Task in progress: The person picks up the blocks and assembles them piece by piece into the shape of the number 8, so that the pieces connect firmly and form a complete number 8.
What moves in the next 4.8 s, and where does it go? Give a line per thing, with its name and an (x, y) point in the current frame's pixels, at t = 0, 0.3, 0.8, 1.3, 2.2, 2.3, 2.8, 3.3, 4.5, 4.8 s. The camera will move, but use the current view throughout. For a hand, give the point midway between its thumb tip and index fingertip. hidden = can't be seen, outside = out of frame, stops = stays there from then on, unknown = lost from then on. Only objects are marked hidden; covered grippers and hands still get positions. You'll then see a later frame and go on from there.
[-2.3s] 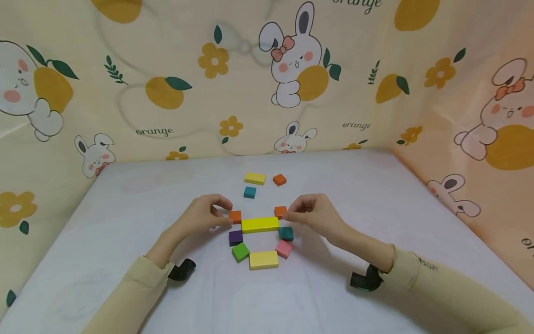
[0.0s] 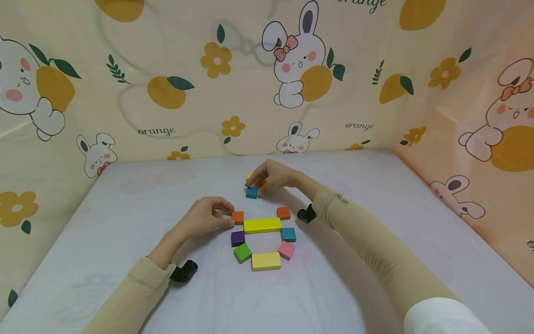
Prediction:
small teal block: (252, 193) (252, 193) (252, 194) (243, 201) (241, 205) stops
right hand: (257, 189) (257, 189) (257, 192) (250, 198) (246, 202) (246, 202) (254, 187) (279, 172) (289, 178) (289, 179)

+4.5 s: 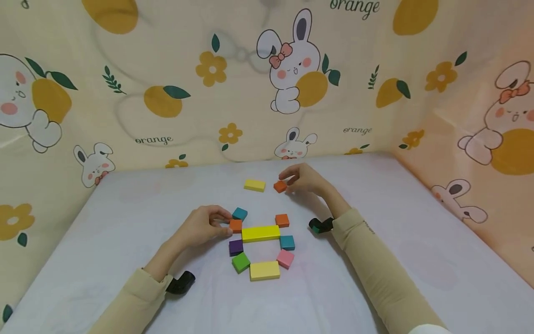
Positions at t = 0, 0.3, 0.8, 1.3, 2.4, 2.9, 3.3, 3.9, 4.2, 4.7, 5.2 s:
small orange block: (280, 186) (280, 186) (280, 187) (280, 187) (277, 205) (275, 206) stops
right hand: (287, 184) (287, 185) (287, 186) (288, 186) (284, 203) (282, 205) stops

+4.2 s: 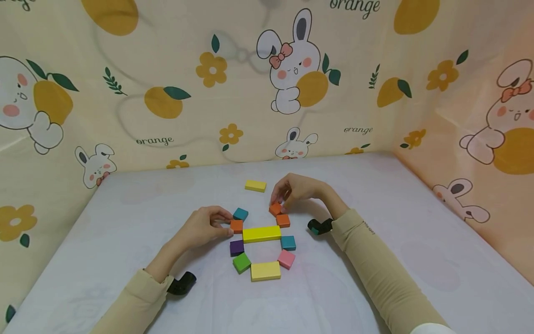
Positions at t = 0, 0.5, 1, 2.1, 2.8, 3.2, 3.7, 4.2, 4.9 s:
pale yellow rectangular block: (255, 186) (255, 186) (255, 186) (255, 186) (255, 186) (255, 186) (256, 186) (259, 188) (258, 199)
right hand: (282, 206) (281, 207) (281, 207) (270, 177) (266, 181) (265, 184) (267, 186) (269, 187) (268, 199)

